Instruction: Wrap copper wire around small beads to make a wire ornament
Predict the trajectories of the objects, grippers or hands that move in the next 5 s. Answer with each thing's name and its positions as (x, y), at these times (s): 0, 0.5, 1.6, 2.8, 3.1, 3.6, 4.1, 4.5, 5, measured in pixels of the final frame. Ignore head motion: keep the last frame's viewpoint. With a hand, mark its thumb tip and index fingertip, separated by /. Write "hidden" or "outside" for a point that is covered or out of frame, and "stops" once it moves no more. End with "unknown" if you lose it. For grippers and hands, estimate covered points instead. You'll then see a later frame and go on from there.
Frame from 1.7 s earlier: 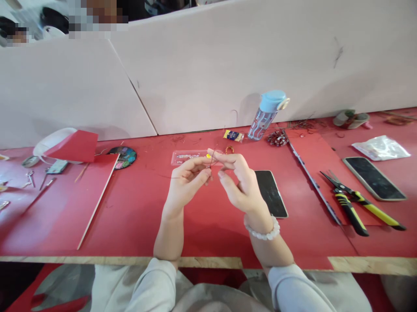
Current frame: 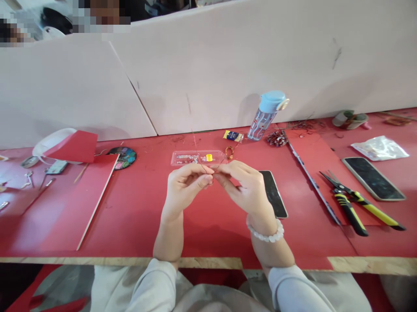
thin copper wire with small beads: (213, 172) (213, 173) (210, 176) (217, 176) (215, 175) (212, 169) (216, 171) (215, 175) (221, 175)
left hand: (215, 176)/(211, 176) (213, 178)/(209, 174) (213, 181)/(209, 178) (221, 185)/(215, 184) (221, 181)/(214, 181) (215, 173)/(213, 177) (220, 177)/(216, 179) (224, 187)/(216, 182) (224, 177)/(219, 180)
right hand: (218, 172)/(209, 172) (220, 170)/(216, 176) (214, 177)/(212, 184) (225, 164)/(224, 169) (218, 165)/(218, 172) (215, 164)/(213, 157) (219, 169)/(214, 173) (216, 172)/(211, 181) (219, 178)/(223, 181)

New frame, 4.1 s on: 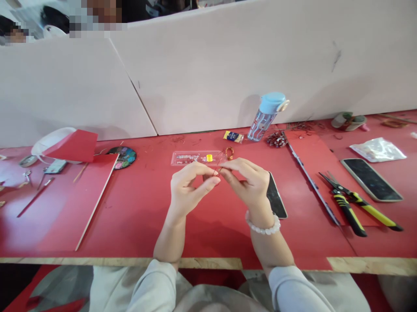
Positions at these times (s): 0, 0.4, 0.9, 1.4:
thin copper wire with small beads: (218, 171) (216, 175) (223, 175) (227, 176)
left hand: (221, 177)/(217, 179) (225, 186)/(217, 182) (225, 177)/(221, 180) (232, 180)/(226, 180)
right hand: (221, 169)/(216, 173) (217, 172)/(212, 181) (221, 177)/(225, 181) (230, 176)/(238, 189)

